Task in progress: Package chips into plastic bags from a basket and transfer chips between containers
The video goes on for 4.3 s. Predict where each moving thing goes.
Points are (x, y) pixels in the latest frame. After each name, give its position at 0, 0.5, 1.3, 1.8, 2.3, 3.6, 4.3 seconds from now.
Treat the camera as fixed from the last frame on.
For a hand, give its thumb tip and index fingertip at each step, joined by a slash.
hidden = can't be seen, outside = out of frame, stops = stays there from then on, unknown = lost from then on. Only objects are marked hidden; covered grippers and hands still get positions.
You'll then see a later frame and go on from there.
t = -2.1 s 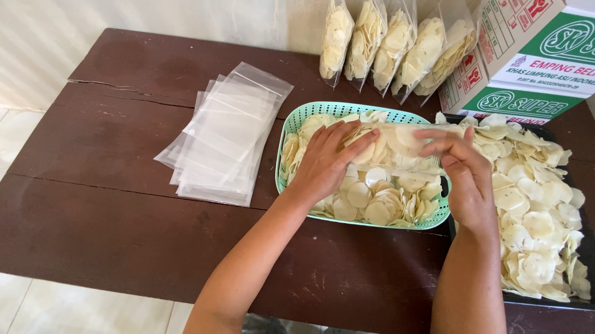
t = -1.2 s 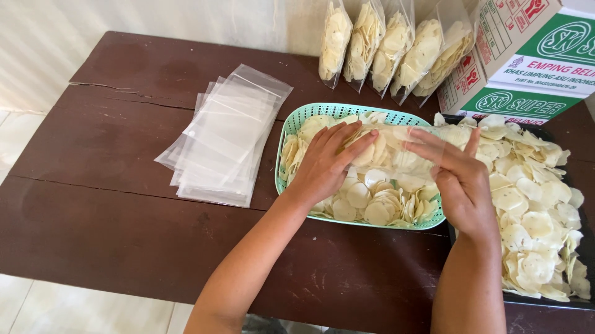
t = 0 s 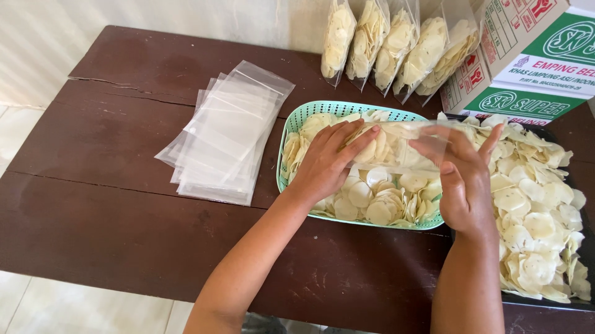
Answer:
clear zip bag of chips: (390, 146) (388, 146) (389, 147) (390, 149) (392, 148) (388, 140) (383, 132)
left hand: (354, 152)/(376, 128) (353, 156)/(375, 130) (353, 151)/(377, 131) (359, 152)/(379, 132) (359, 153)/(381, 133) (356, 146)/(366, 120) (351, 145)/(361, 114)
right hand: (448, 160)/(410, 146) (437, 160)/(402, 151) (448, 157)/(416, 152) (447, 161)/(412, 151) (443, 167)/(409, 167) (472, 136)/(445, 136) (377, 175)/(374, 176)

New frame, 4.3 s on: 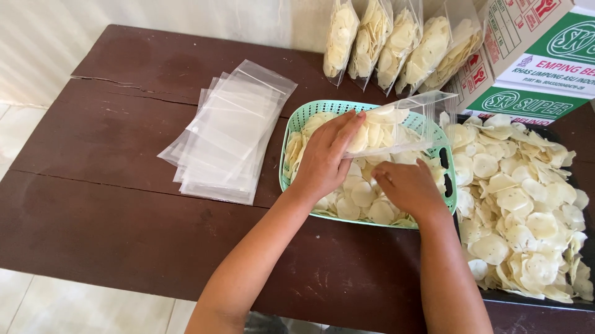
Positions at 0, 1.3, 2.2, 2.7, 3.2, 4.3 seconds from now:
clear zip bag of chips: (386, 131) (398, 155) (401, 148) (397, 168) (381, 150) (397, 167)
left hand: (354, 143)/(364, 113) (368, 153)/(387, 138) (374, 186)/(379, 127) (377, 155)/(380, 146) (344, 133)/(349, 117) (401, 196)/(391, 135)
right hand: (379, 174)/(376, 175) (453, 175)/(441, 158) (463, 150)/(470, 135) (439, 179)/(440, 169) (440, 156)/(447, 155) (427, 192)/(418, 174)

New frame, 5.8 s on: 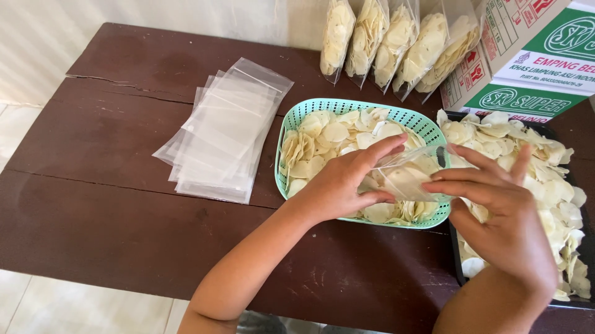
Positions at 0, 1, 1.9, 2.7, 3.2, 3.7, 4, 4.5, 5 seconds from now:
clear zip bag of chips: (404, 173) (397, 166) (385, 141) (381, 167) (384, 176) (383, 184) (380, 186) (381, 185) (389, 181)
left hand: (390, 203)/(401, 136) (389, 197)/(396, 127) (374, 161)/(373, 117) (372, 169)/(375, 139) (380, 176)/(378, 162) (388, 181)/(385, 170) (386, 185)/(375, 169) (388, 180)/(379, 168) (368, 155)/(363, 158)
right hand: (455, 210)/(429, 192) (420, 205)/(404, 196) (443, 163)/(477, 124) (424, 159)/(432, 153) (413, 163)/(419, 159) (408, 176)/(418, 165) (405, 177)/(417, 165) (405, 177)/(415, 167) (420, 169)/(430, 158)

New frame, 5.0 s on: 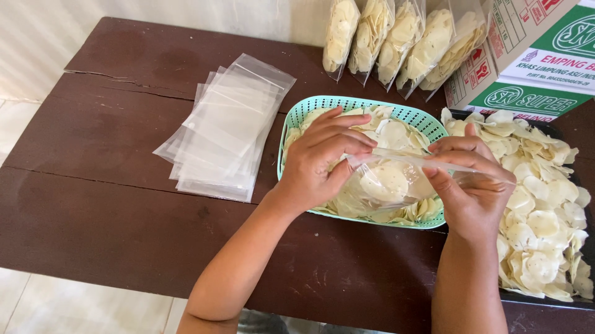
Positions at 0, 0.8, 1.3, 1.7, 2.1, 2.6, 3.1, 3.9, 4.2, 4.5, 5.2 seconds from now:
clear zip bag of chips: (390, 181) (383, 182) (380, 184) (375, 176) (384, 161) (385, 144) (400, 128) (336, 20) (312, 30) (316, 17) (314, 27)
left hand: (370, 155)/(366, 158) (375, 172)/(359, 174) (376, 176)/(386, 152) (369, 156)/(371, 147) (373, 175)/(370, 126) (373, 160)/(363, 121) (364, 146)/(340, 103) (327, 179)/(318, 180) (321, 178)/(308, 180) (317, 173)/(310, 178) (309, 174)/(299, 183)
right hand: (421, 169)/(432, 158) (411, 176)/(417, 164) (407, 176)/(413, 163) (411, 161)/(422, 159) (439, 146)/(449, 150) (418, 162)/(423, 148) (363, 165)/(397, 143) (318, 55)/(335, 64) (308, 56)/(333, 44) (312, 43)/(330, 39) (358, 92)/(379, 98)

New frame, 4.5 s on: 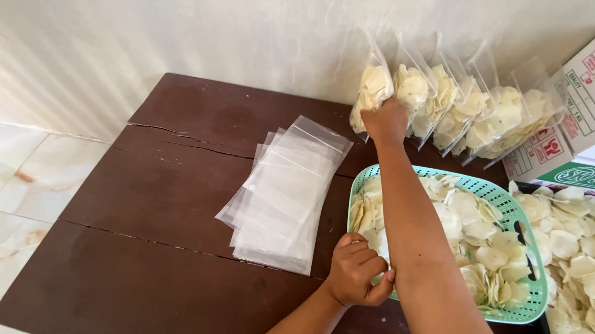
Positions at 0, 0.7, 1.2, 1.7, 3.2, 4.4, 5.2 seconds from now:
single pale round chip: hidden hidden hidden hidden (496, 227) (519, 223) hidden
left hand: (390, 269)/(381, 274) (380, 269)/(368, 278) (378, 302)/(358, 315) (381, 320)/(369, 319) (389, 267)/(381, 234) (397, 282)/(400, 271) (395, 282)/(403, 272)
right hand: (364, 113)/(382, 109) (412, 164)/(432, 169) (447, 235)/(468, 199) (442, 242)/(456, 201) (509, 209)/(498, 211) (540, 234)/(534, 210) (507, 269)/(502, 238)

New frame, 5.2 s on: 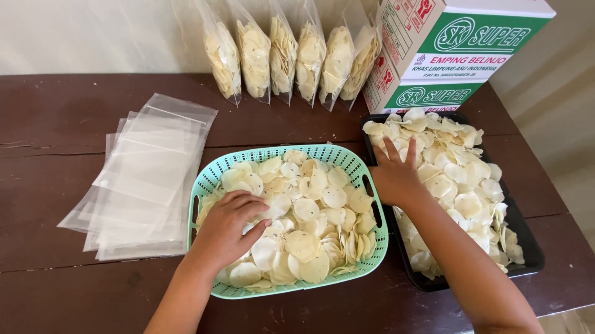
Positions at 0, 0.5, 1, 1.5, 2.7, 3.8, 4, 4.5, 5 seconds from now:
handful of pale chips: hidden hidden hidden hidden hidden (396, 147) (395, 147) (398, 146) (418, 127)
right hand: (372, 185)/(368, 160) (367, 188)/(371, 164) (365, 170)/(362, 146) (356, 122)/(358, 126) (374, 142)/(386, 133) (389, 160)/(385, 139) (389, 158)/(387, 140) (394, 166)/(388, 138) (417, 140)/(419, 104)

